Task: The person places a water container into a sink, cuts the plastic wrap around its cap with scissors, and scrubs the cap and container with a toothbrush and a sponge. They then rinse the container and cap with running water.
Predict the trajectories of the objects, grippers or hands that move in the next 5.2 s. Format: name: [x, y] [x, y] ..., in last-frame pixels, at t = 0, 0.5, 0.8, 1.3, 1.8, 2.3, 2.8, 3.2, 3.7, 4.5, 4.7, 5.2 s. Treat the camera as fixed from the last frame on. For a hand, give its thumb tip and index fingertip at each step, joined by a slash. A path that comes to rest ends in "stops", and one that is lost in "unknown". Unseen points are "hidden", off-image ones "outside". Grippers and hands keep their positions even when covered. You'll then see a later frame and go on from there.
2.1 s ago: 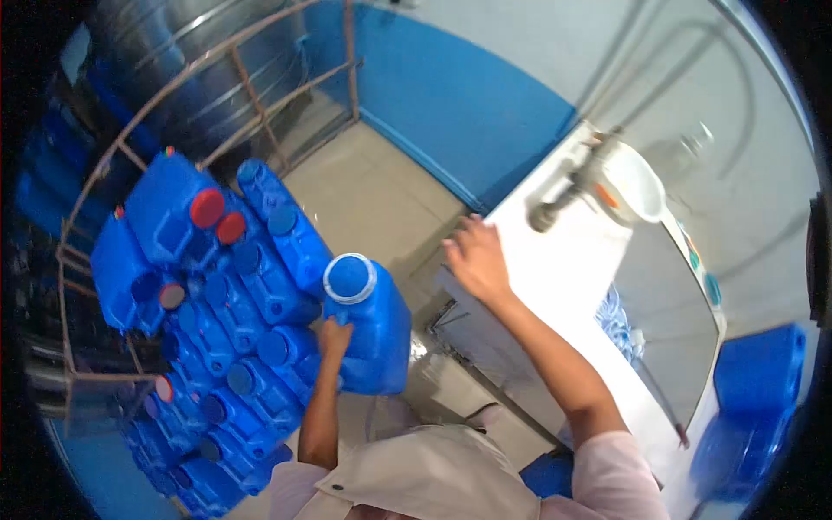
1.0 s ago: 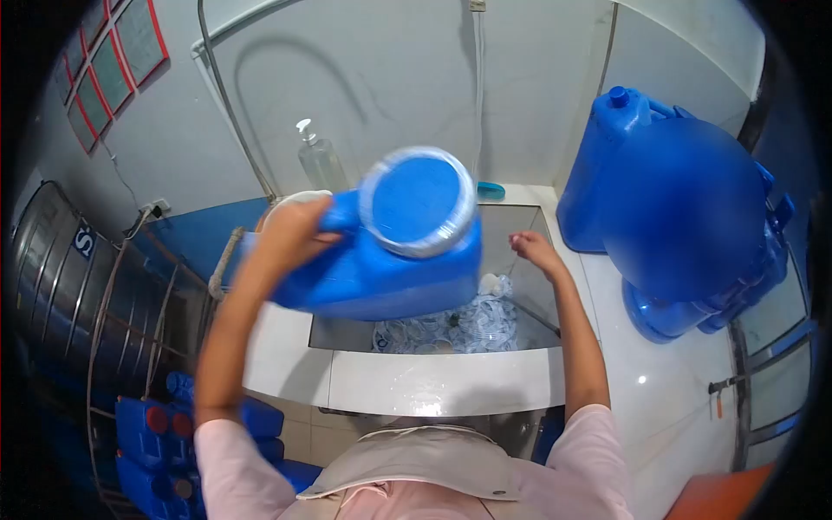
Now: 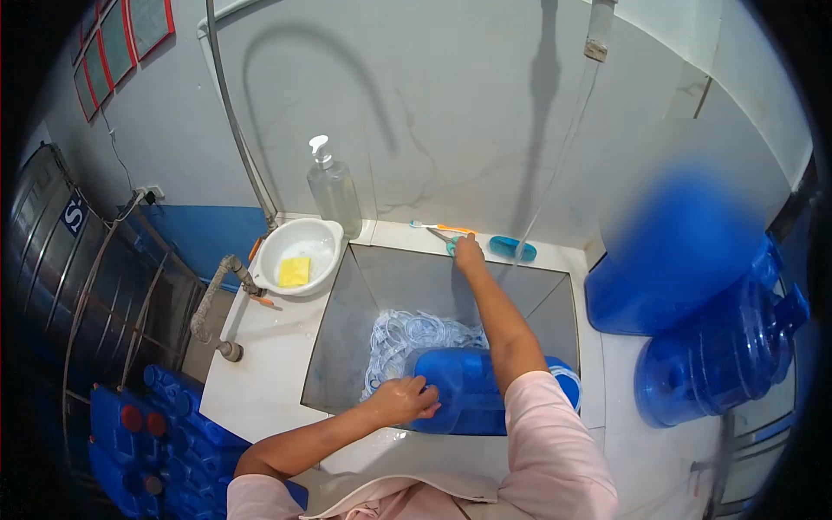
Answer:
green-handled scissors: [449, 240] [469, 335] [464, 342] [457, 342] [454, 340] [454, 342] [446, 349] [412, 352] [412, 356] [424, 336] [417, 326] [399, 346]
small blue cap: hidden hidden hidden hidden [397, 397] [396, 392] [346, 357] [361, 354] [360, 352] [385, 350] [401, 350] [403, 345]
large round blue lid: [563, 386] [551, 399] [538, 404] stops
small plastic cap seal: hidden hidden hidden hidden [398, 393] [397, 390] [344, 355] [363, 351] [363, 349] [386, 349] [401, 349] [406, 342]
large plastic lid wrap: [564, 381] [550, 398] [539, 403] stops
left hand: [435, 405]/[428, 395] [425, 385]/[418, 380] [408, 384]/[399, 384] [392, 409]/[396, 391] [405, 394]/[386, 406] [395, 400]/[385, 386] [346, 331]/[360, 348] [351, 319]/[365, 341] [354, 323]/[363, 340] [379, 324]/[385, 334] [397, 328]/[404, 333] [407, 351]/[406, 334]
right hand: [459, 250]/[459, 245] [476, 346]/[486, 337] [468, 358]/[481, 353] [462, 356]/[473, 351] [459, 355]/[469, 350] [459, 357]/[470, 350] [444, 359]/[454, 342] [427, 366]/[435, 354] [426, 371]/[439, 362] [422, 353]/[429, 348] [416, 340]/[421, 329] [416, 356]/[420, 342]

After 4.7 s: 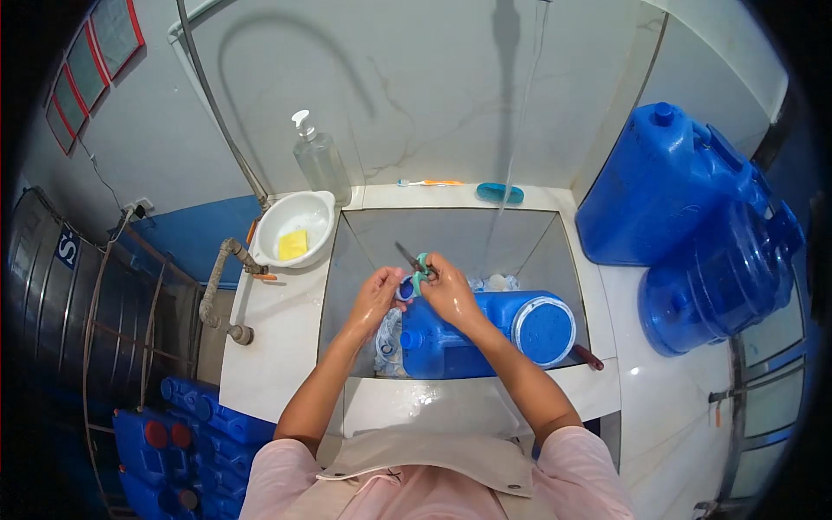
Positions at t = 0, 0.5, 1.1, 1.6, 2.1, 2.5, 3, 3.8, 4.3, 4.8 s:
blue water container: [481, 338] [481, 338] [481, 338] [481, 338] [481, 338] [481, 338] [420, 344] [402, 340] [414, 339] [416, 339]
green-handled scissors: [417, 266] [403, 286] [442, 252] [453, 240] [483, 233] [538, 257] [491, 304] [418, 303] [463, 247] [454, 320]
small blue cap: [406, 289] [407, 284] [409, 278] [412, 266] [372, 250] [316, 295] [292, 315] stops
large round blue lid: [543, 331] [543, 331] [543, 331] [543, 331] [543, 331] [543, 331] [457, 339] [434, 346] [437, 339] [427, 343]
small plastic cap seal: [406, 291] [409, 284] [414, 275] [426, 260] [430, 248] hidden hidden hidden hidden hidden
large plastic lid wrap: [543, 330] [543, 330] [543, 330] [543, 330] [543, 330] [543, 330] [457, 338] [433, 342] [439, 340] [427, 341]
left hand: [399, 271]/[407, 277] [411, 293]/[409, 277] [408, 284]/[405, 261] [409, 272]/[410, 263] [377, 250]/[379, 242] [310, 288]/[310, 279] [415, 315]/[411, 296] [411, 347]/[400, 330] [438, 330]/[416, 315] [426, 333]/[400, 317]
right hand: [418, 280]/[422, 269] [421, 293]/[422, 279] [434, 264]/[435, 256] [439, 254]/[442, 249] [470, 244]/[470, 240] [530, 259]/[532, 263] [479, 307]/[480, 302] [409, 303]/[420, 297] [460, 232]/[448, 241] [439, 320]/[445, 306]

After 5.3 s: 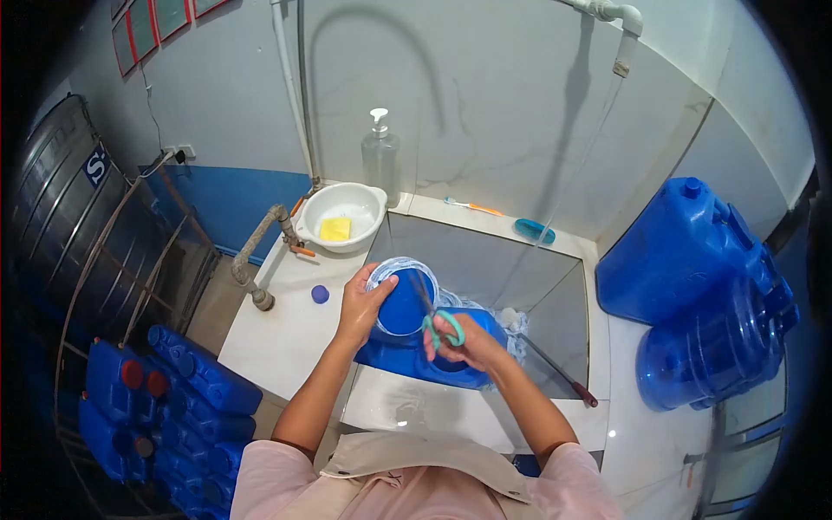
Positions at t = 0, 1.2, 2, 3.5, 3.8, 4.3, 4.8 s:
green-handled scissors: [435, 316] [451, 214] [452, 210] [458, 218] stops
large round blue lid: [402, 298] [417, 269] [377, 227] [401, 270] [390, 269] [394, 272] [402, 239]
orange and white toothbrush: [473, 207] [473, 207] [473, 207] [468, 207] [463, 189] [431, 232] [445, 215]
large plastic lid wrap: [402, 291] [411, 258] hidden hidden hidden hidden hidden
left hand: [396, 277]/[392, 269] [417, 264]/[410, 251] [373, 232]/[360, 223] [397, 259]/[392, 244] [386, 256]/[381, 246] [392, 253]/[392, 245] [387, 219]/[388, 203]
right hand: [437, 316]/[429, 340] [447, 228]/[453, 217] [457, 217]/[461, 207] [477, 208]/[479, 205] [469, 199]/[472, 198] [449, 239]/[426, 226] [463, 230]/[452, 205]

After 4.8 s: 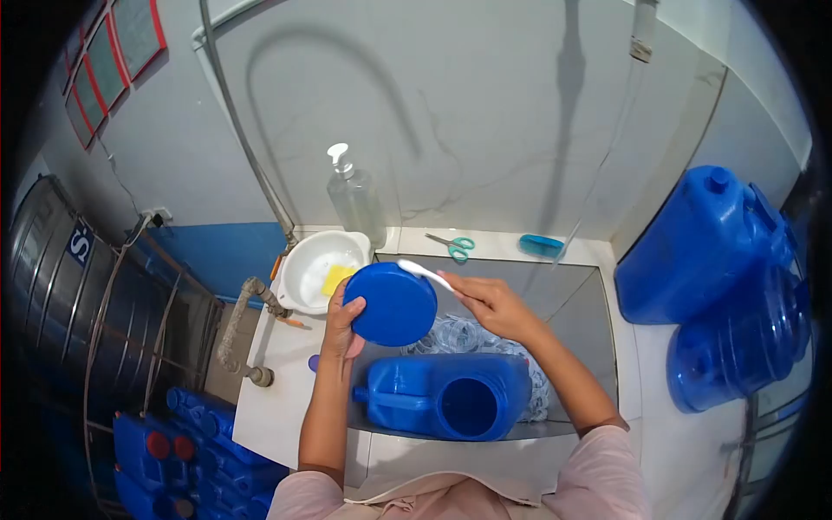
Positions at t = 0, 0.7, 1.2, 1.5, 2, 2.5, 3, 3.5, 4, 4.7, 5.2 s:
blue water container: [445, 395] [445, 395] [445, 395] [445, 395] [445, 395] [445, 395] [445, 395] [445, 395] [443, 395] [463, 352] [462, 346]
large round blue lid: [390, 304] [402, 236] [411, 253] [403, 260] [394, 316] [378, 342] [447, 329] [415, 329] [316, 361] [323, 358] [323, 358]
orange and white toothbrush: [434, 277] [441, 281] [446, 289] [432, 282] [473, 236] stops
yellow sponge: [338, 279] [338, 279] [338, 279] [338, 279] [338, 279] [323, 285] [432, 287] [444, 300] [447, 390] [504, 276] [459, 320]
left hand: [363, 299]/[363, 273] [377, 243]/[384, 231] [346, 260]/[399, 230] [369, 281]/[403, 244] [387, 316]/[383, 298] [367, 330]/[382, 322] [411, 304]/[441, 296] [376, 317]/[407, 313] [305, 349]/[287, 341] [428, 337]/[418, 331] [445, 326]/[427, 340]
right hand: [459, 296]/[440, 269] [454, 315]/[455, 282] [475, 317]/[454, 285] [459, 317]/[444, 280] [482, 246]/[474, 233] [325, 291]/[319, 274] [434, 298]/[435, 282] [437, 303]/[448, 296] [453, 393]/[443, 390] [502, 292]/[501, 281] [468, 327]/[469, 312]

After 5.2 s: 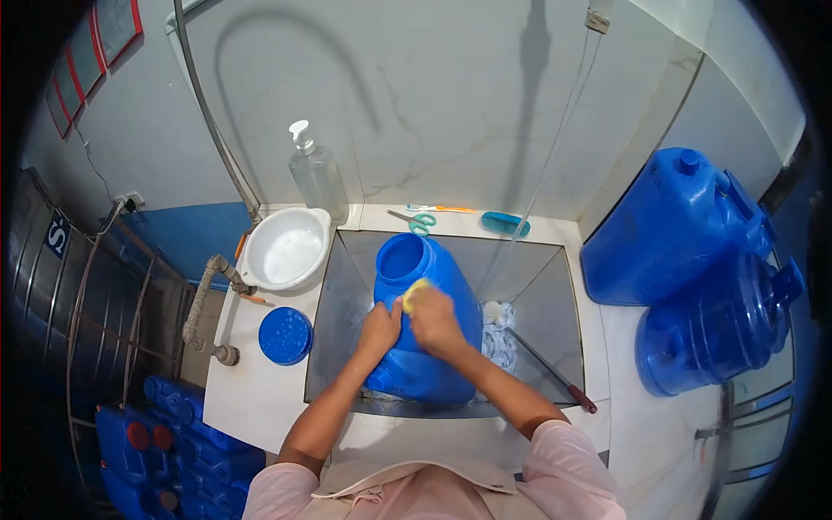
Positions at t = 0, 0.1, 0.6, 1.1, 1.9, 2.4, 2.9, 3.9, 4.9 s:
blue water container: [424, 322] [423, 323] [402, 330] [401, 330] [399, 331] [419, 333] [417, 329] [423, 338] [423, 327]
yellow sponge: [416, 294] [405, 296] [402, 359] [413, 375] [423, 270] [424, 251] [473, 321] hidden [429, 285]
left hand: [402, 300]/[385, 315] [396, 303]/[383, 319] [348, 306]/[345, 327] [346, 309]/[343, 330] [345, 308]/[342, 329] [378, 320]/[375, 334] [382, 292]/[368, 282] [419, 337]/[419, 307] [401, 292]/[388, 280]
right hand: [426, 301]/[426, 286] [410, 316]/[405, 303] [405, 373]/[400, 360] [417, 377]/[413, 371] [426, 281]/[424, 276] [439, 254]/[431, 252] [463, 313]/[459, 314] [455, 267]/[450, 275] [434, 304]/[427, 287]

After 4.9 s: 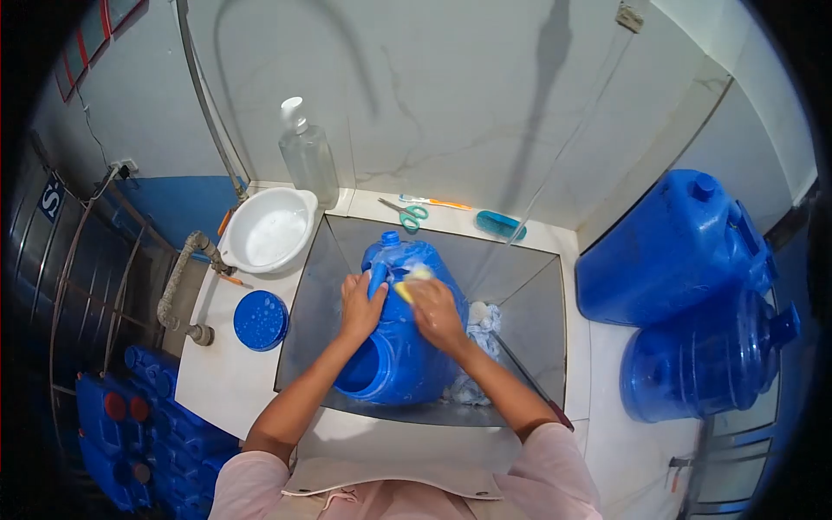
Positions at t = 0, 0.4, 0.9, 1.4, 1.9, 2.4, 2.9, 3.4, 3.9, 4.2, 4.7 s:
blue water container: [403, 325] [403, 326] [446, 337] [451, 328] [425, 389] [418, 454] [415, 445] [422, 400] [434, 406] [426, 406] [401, 376]
yellow sponge: [411, 285] [407, 334] [511, 280] [486, 298] hidden hidden hidden hidden hidden hidden [408, 333]
left hand: [383, 287]/[371, 273] [386, 288]/[374, 270] [449, 317]/[432, 289] [456, 308]/[442, 295] [424, 392]/[420, 376] [413, 505]/[415, 501] [412, 497]/[415, 494] [436, 423]/[435, 418] [425, 458]/[423, 459] [424, 440]/[421, 441] [394, 366]/[393, 356]
right hand: [415, 305]/[410, 286] [404, 354]/[407, 331] [506, 288]/[505, 283] [480, 315]/[486, 301] [489, 376]/[485, 370] [435, 402]/[432, 394] [435, 393]/[431, 385] [490, 406]/[490, 398] [430, 393]/[419, 381] [454, 416]/[442, 409] [429, 339]/[420, 329]

